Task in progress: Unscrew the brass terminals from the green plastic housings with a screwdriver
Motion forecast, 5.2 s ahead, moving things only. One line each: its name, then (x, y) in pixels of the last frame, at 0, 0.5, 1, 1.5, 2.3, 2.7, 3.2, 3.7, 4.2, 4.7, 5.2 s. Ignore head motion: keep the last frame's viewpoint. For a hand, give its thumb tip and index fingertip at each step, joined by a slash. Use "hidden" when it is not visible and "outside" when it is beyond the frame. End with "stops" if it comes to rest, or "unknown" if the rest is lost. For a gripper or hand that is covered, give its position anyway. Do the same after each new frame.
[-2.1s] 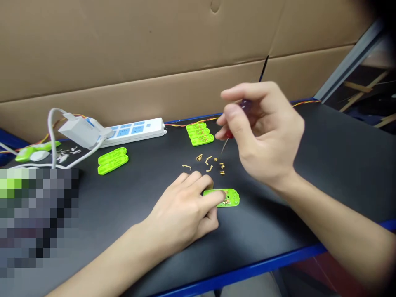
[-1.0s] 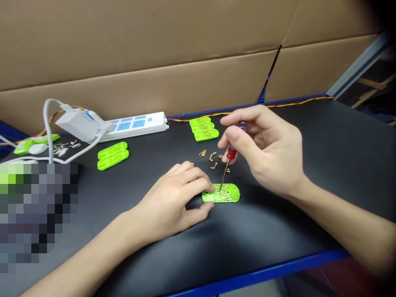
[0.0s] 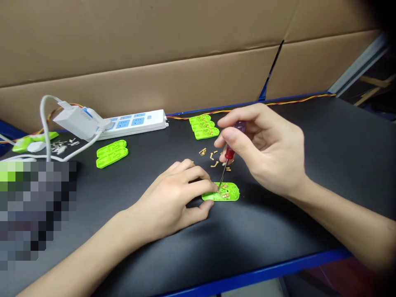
screwdriver with red and purple handle: (230, 153) (232, 151) (229, 155) (236, 148) (250, 123) (252, 120) (253, 117) (251, 120) (250, 126) (243, 131) (230, 131)
green plastic housing with brass terminals: (220, 191) (219, 191) (219, 192) (221, 193) (224, 195) (228, 195) (179, 125) (183, 118) (182, 121) stops
empty green plastic housing: (113, 158) (113, 158) (113, 158) (113, 158) (113, 158) (113, 158) (113, 158) (113, 158) (109, 155) (194, 198) (215, 197)
left hand: (210, 199)/(216, 195) (208, 198)/(216, 193) (210, 198)/(215, 197) (208, 199)/(216, 196) (213, 204)/(227, 200) (216, 206)/(226, 193) (173, 130)/(171, 129) (177, 125)/(177, 123) (113, 153)/(108, 157) (197, 200)/(188, 205) (199, 155)/(194, 165)
right hand: (224, 138)/(222, 129) (228, 132)/(227, 120) (223, 137)/(220, 127) (231, 126)/(229, 118) (253, 98)/(252, 93) (254, 93)/(252, 94) (256, 88)/(252, 91) (254, 91)/(248, 92) (255, 98)/(248, 95) (241, 111)/(240, 94) (230, 122)/(233, 112)

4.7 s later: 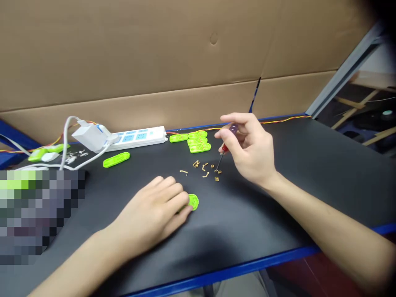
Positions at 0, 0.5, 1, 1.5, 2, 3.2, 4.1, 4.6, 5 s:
screwdriver with red and purple handle: (225, 148) (215, 148) (214, 148) (214, 149) (218, 148) (218, 151) (212, 155) stops
empty green plastic housing: (186, 202) (204, 203) stops
small brass screw terminal: (196, 165) (196, 165) (196, 165) (198, 174) (199, 177) stops
left hand: (189, 206)/(181, 210) (192, 166)/(188, 175) (197, 167)/(194, 166) (198, 176)/(195, 177) (194, 180)/(199, 178) (200, 183)/(199, 182) stops
right hand: (222, 133)/(221, 121) (214, 141)/(217, 133) (212, 142)/(214, 135) (211, 144)/(213, 137) (217, 139)/(222, 131) (220, 137)/(224, 132) (213, 147)/(217, 140) (212, 148)/(217, 140) (212, 150)/(215, 141)

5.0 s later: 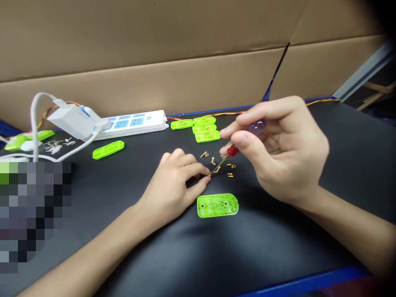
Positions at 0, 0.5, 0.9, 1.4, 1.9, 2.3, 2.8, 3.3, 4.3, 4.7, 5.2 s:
screwdriver with red and purple handle: (233, 150) (219, 156) (204, 150) (211, 148) (209, 156) (209, 156) (211, 154) (213, 155) (216, 153) stops
right hand: (234, 139)/(243, 125) (223, 156)/(204, 112) (191, 155)/(188, 128) (217, 141)/(203, 112) (213, 149)/(203, 124) (212, 149)/(200, 127) (214, 148)/(210, 133) (212, 152)/(215, 132) (210, 151)/(202, 129) (223, 142)/(207, 120) (209, 149)/(211, 125)

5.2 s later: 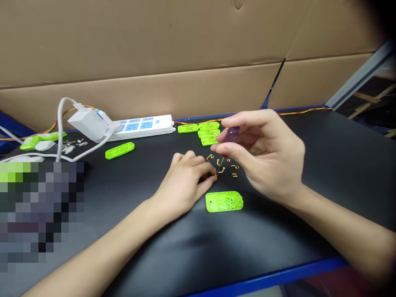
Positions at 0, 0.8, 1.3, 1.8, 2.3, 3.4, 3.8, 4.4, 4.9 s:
right hand: (221, 149)/(224, 128) (229, 143)/(222, 120) (233, 141)/(227, 121) (233, 142)/(226, 121) (225, 146)/(224, 127) (232, 147)/(221, 114) (233, 144)/(225, 114) (233, 146)/(222, 115) (233, 144)/(224, 113)

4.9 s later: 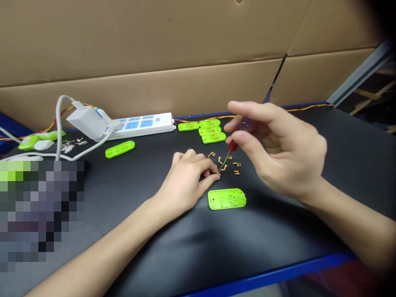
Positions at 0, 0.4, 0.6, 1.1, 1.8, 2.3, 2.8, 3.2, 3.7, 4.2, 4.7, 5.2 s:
right hand: (236, 140)/(228, 107) (239, 139)/(233, 102) (239, 139)/(230, 105) (239, 139)/(228, 108) (235, 143)/(226, 111) (237, 142)/(229, 108) (238, 142)/(227, 110) (236, 142)/(227, 111) (235, 144)/(228, 110) (228, 142)/(222, 116) (224, 143)/(223, 120) (232, 141)/(228, 127)

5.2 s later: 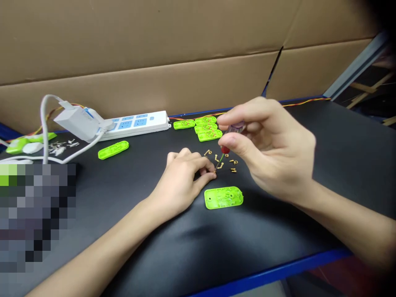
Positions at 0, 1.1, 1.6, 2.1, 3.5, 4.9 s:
screwdriver with red and purple handle: (225, 148) (223, 146) (222, 143) (222, 145) (225, 141) (225, 140)
left hand: (216, 173)/(214, 177) (215, 173)/(213, 176) (217, 174)/(213, 177) (195, 160)/(207, 153) (187, 166)/(189, 168) (206, 178)/(206, 182)
right hand: (225, 139)/(221, 125) (218, 138)/(214, 110) (221, 135)/(209, 108) (224, 137)/(210, 96) (227, 131)/(215, 94) (226, 128)/(218, 97)

